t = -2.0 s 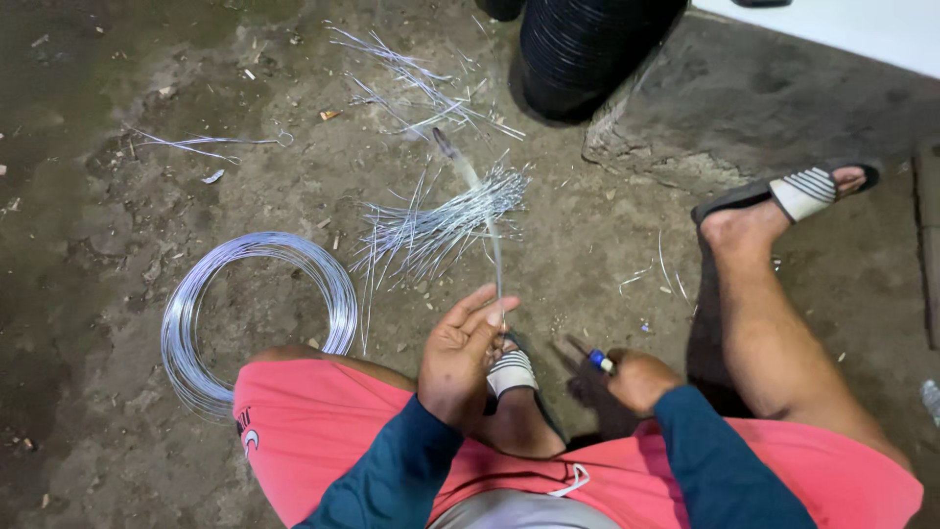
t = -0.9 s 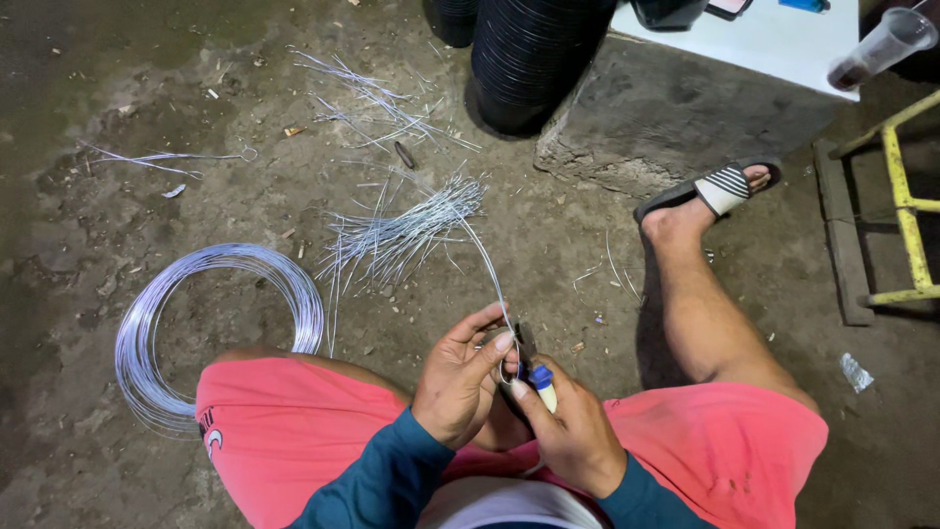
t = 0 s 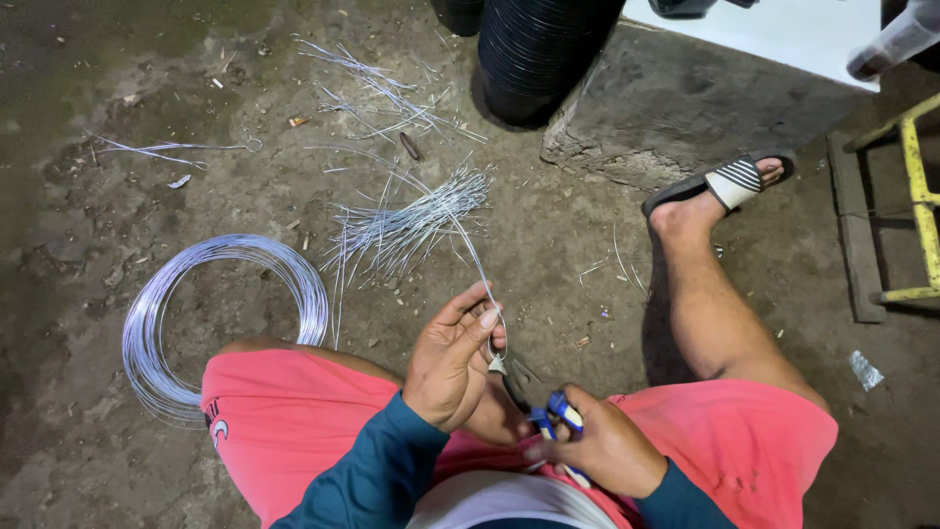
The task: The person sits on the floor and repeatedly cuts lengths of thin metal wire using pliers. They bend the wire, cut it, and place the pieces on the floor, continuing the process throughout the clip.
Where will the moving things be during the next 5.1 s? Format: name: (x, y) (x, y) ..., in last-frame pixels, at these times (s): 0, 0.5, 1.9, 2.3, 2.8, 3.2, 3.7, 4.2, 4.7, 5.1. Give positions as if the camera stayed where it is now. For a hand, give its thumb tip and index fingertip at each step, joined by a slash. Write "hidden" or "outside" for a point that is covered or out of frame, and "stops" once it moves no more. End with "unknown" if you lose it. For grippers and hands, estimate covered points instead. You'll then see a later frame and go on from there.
blue and cream handled pliers: (546, 411) (592, 417) (550, 369) (552, 368) (577, 357) (601, 321) (593, 316) (574, 399) (565, 395) (566, 393)
long wire strands with hooked end: (474, 257) (476, 257) (489, 269) (487, 275) (501, 260) (593, 267) (563, 323) (558, 324) (551, 322) (547, 321)
left hand: (487, 320)/(489, 290) (492, 326)/(497, 298) (519, 347)/(527, 309) (523, 348)/(532, 313) (527, 356)/(533, 316) (537, 358)/(545, 319) (527, 360)/(529, 345) (505, 387)/(523, 343) (503, 394)/(518, 343) (515, 362)/(522, 345)
right hand: (536, 445)/(548, 425) (584, 444)/(579, 415) (530, 377)/(535, 370) (537, 381)/(541, 372) (556, 371)/(545, 361) (558, 345)/(591, 367) (551, 331)/(568, 354) (565, 424)/(574, 436) (556, 421)/(554, 406) (558, 417)/(558, 397)

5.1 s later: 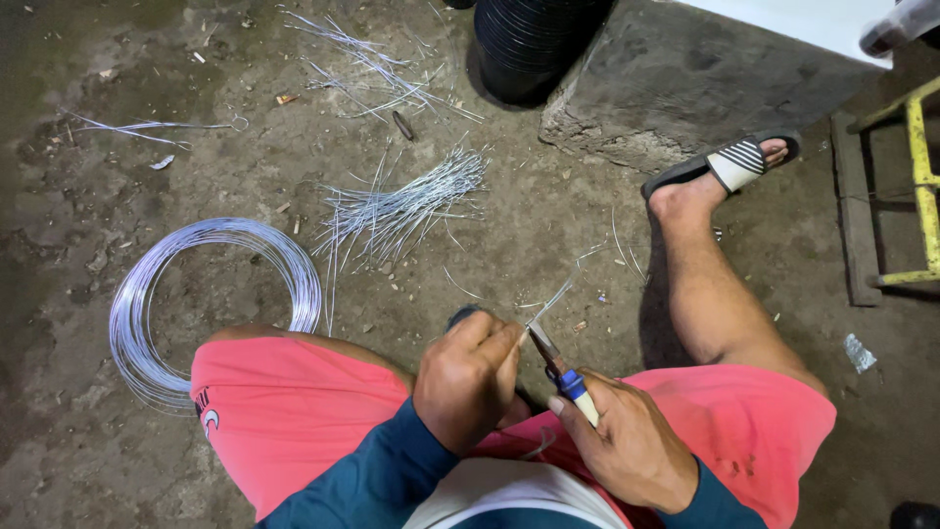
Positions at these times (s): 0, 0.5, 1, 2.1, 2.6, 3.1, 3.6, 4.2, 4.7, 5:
blue and cream handled pliers: (566, 379) (564, 369) (564, 374) (563, 375) (585, 351) (569, 351) (551, 379) (545, 408) (565, 327) (564, 332)
long wire strands with hooked end: (548, 306) (543, 302) (546, 304) (552, 307) (550, 272) (522, 252) (472, 260) (437, 224) (525, 271) (528, 280)
left hand: (515, 348)/(523, 330) (518, 334)/(518, 325) (521, 335)/(519, 336) (516, 335)/(524, 341) (519, 336)/(534, 337) (515, 345)/(532, 346) (471, 303)/(482, 298) (425, 235)/(436, 231) (509, 293)/(512, 290) (514, 301)/(519, 296)
right hand: (558, 403)/(557, 382) (554, 396)/(560, 390) (552, 397)/(561, 392) (553, 394)/(555, 380) (543, 373)/(570, 390) (535, 381)/(544, 382) (535, 408)/(543, 407) (534, 419)/(534, 413) (554, 347)/(562, 337) (554, 349)/(563, 339)

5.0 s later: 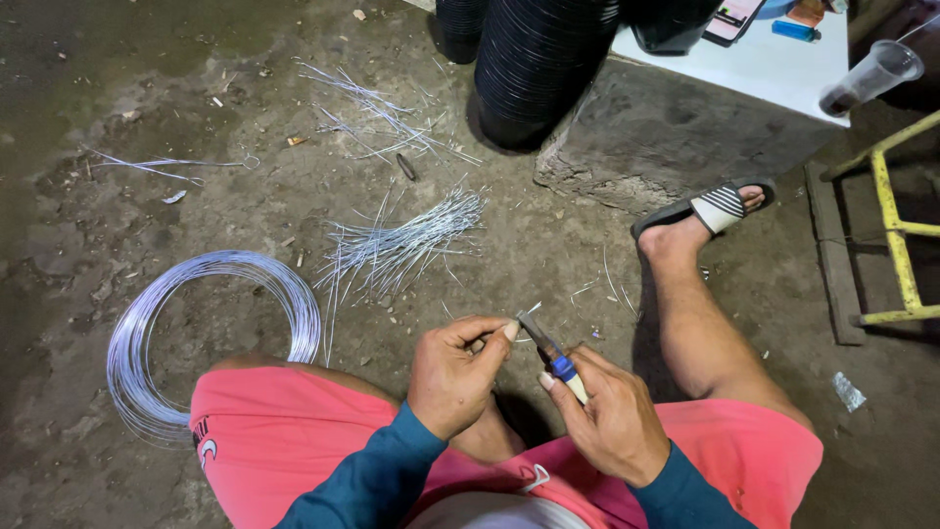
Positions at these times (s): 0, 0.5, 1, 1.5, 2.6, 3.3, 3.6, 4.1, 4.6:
blue and cream handled pliers: (558, 363) (565, 375) (573, 387) (565, 393) (565, 410) stops
long wire strands with hooked end: (524, 314) (517, 336) (514, 327) (357, 122) (325, 117) stops
long wire strands with looped end: hidden hidden hidden hidden (518, 332) (511, 326) (516, 308) (529, 267) (581, 265)
short thin wire piece: hidden hidden hidden hidden hidden hidden (457, 225) (526, 222) (584, 257)
left hand: (511, 333)/(515, 328) (513, 343)/(516, 346) (503, 328)/(506, 319) (404, 166)/(406, 143) (500, 351)/(504, 337) (461, 239)/(461, 228) (465, 243)/(464, 244) (522, 233)/(528, 226) (575, 270)/(581, 275)
right hand: (548, 380)/(557, 370) (554, 398)/(557, 404) (567, 405)/(582, 420) (569, 399)/(580, 403) (563, 330)/(571, 330) (552, 304)/(553, 307) (544, 292)/(539, 290) (534, 268)/(530, 266) (597, 262)/(585, 261)

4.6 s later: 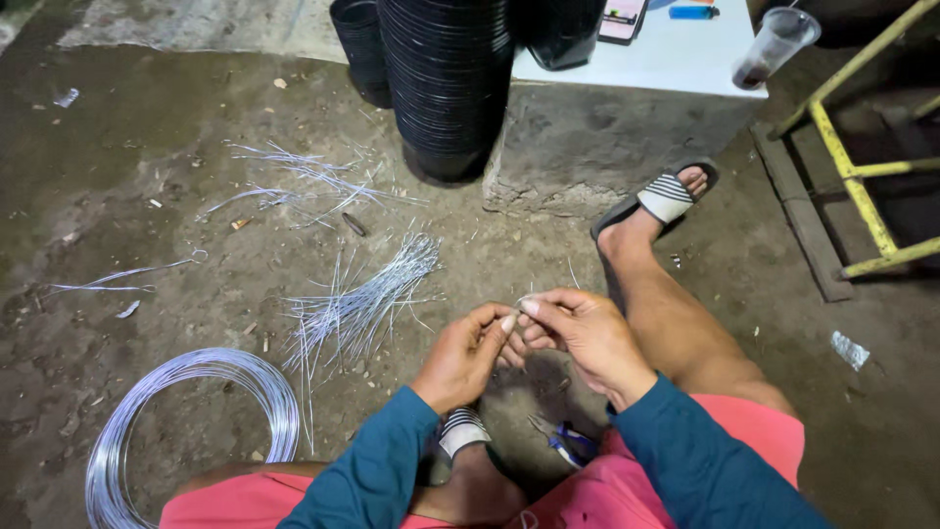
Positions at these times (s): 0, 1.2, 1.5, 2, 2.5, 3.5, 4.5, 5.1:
long wire strands with looped end: (519, 312) (530, 334) (540, 344) (546, 336) (552, 332) (503, 353) (516, 313) (516, 334)
short thin wire piece: (517, 306) (579, 278) (580, 295) hidden hidden (554, 294) hidden (538, 317)
left hand: (509, 323)/(520, 324) (507, 366)/(528, 373) (516, 369)/(537, 375) (526, 364)/(549, 366) (530, 361)/(551, 366) (468, 384)/(485, 394) (511, 332)/(513, 315) (504, 345)/(510, 336)
right hand: (535, 305)/(525, 304) (577, 280)/(569, 287) (606, 256)/(618, 235) (604, 249)/(622, 223) (609, 250)/(619, 227) (583, 273)/(576, 275) (530, 316)/(525, 319) (550, 329)/(542, 322)

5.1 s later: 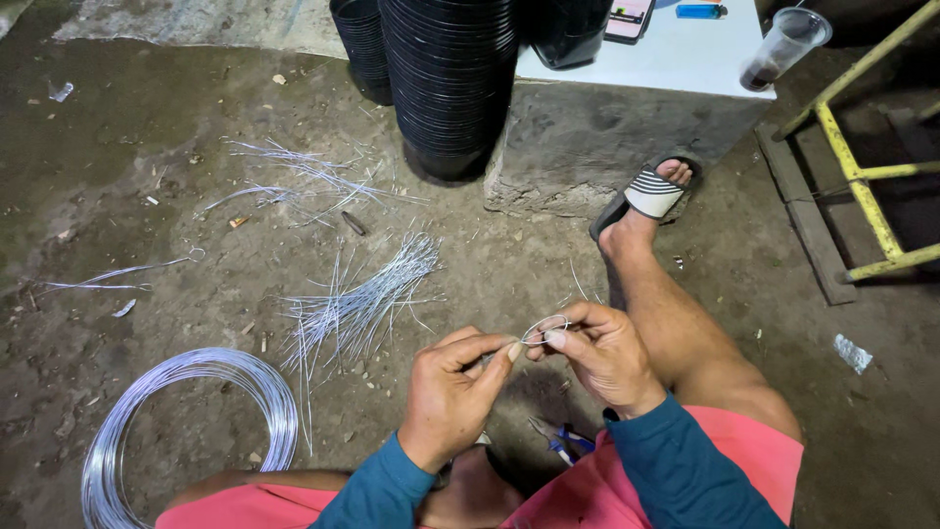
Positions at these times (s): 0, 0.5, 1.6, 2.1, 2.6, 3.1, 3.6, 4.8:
long wire strands with looped end: (521, 341) (523, 347) (515, 342) (509, 341) (510, 365) (507, 353) (519, 372) (519, 386)
short thin wire piece: (543, 323) (550, 318) (540, 323) (546, 327) (531, 343) (516, 359) (524, 360) (518, 371)
left hand: (510, 353)/(516, 344) (512, 357)/(515, 349) (505, 353)/(514, 348) (502, 350)/(504, 349) (501, 377)/(506, 364) (494, 365)/(497, 356) (505, 387)/(510, 372) (504, 396)/(510, 385)
right hand: (556, 336)/(548, 329) (554, 340)/(549, 339) (545, 339)/(537, 337) (540, 351)/(536, 335) (529, 371)/(530, 360) (525, 374)/(522, 363) (534, 359)/(535, 353) (525, 371)/(524, 374)

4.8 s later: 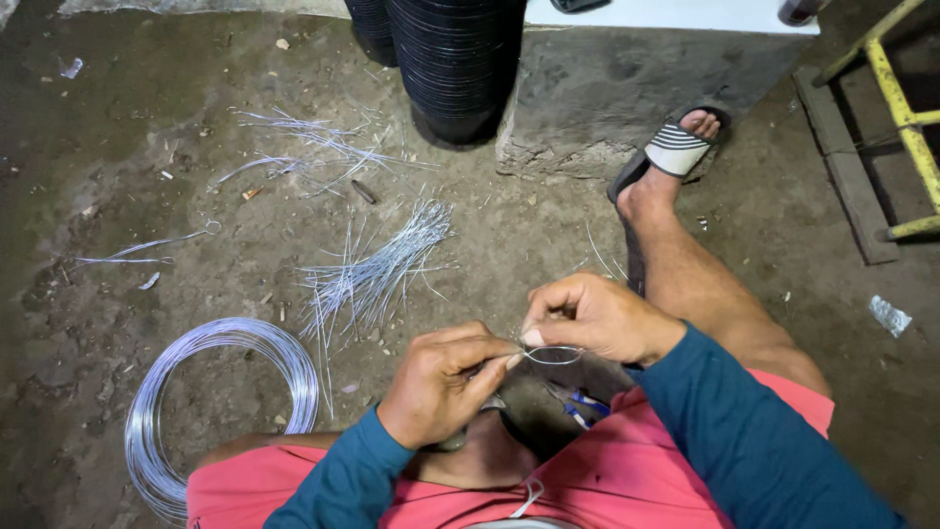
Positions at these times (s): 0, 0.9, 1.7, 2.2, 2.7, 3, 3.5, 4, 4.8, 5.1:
long wire strands with looped end: (524, 353) (499, 321) (506, 345) (500, 342) (512, 364) (507, 348) (508, 353) (522, 367) (505, 353) (514, 366)
short thin wire piece: (524, 338) (507, 326) (509, 331) (505, 336) (511, 347) (511, 340) (506, 341) (523, 358) (506, 346) hidden
left hand: (508, 363)/(514, 352) (491, 331)/(489, 320) (489, 357)/(496, 341) (487, 357)/(488, 346) (502, 378)/(502, 360) (496, 359)/(495, 355) (497, 362)/(495, 357) (506, 387)/(509, 374) (492, 371)/(491, 358) (505, 385)/(504, 371)
right hand: (531, 338)/(531, 342) (512, 338)/(518, 328) (529, 332)/(518, 325) (517, 350)/(517, 333) (524, 368)/(527, 377) (527, 373)/(525, 342) (523, 363)/(524, 348) (530, 363)/(539, 378) (522, 361)/(519, 345) (532, 370)/(530, 357)

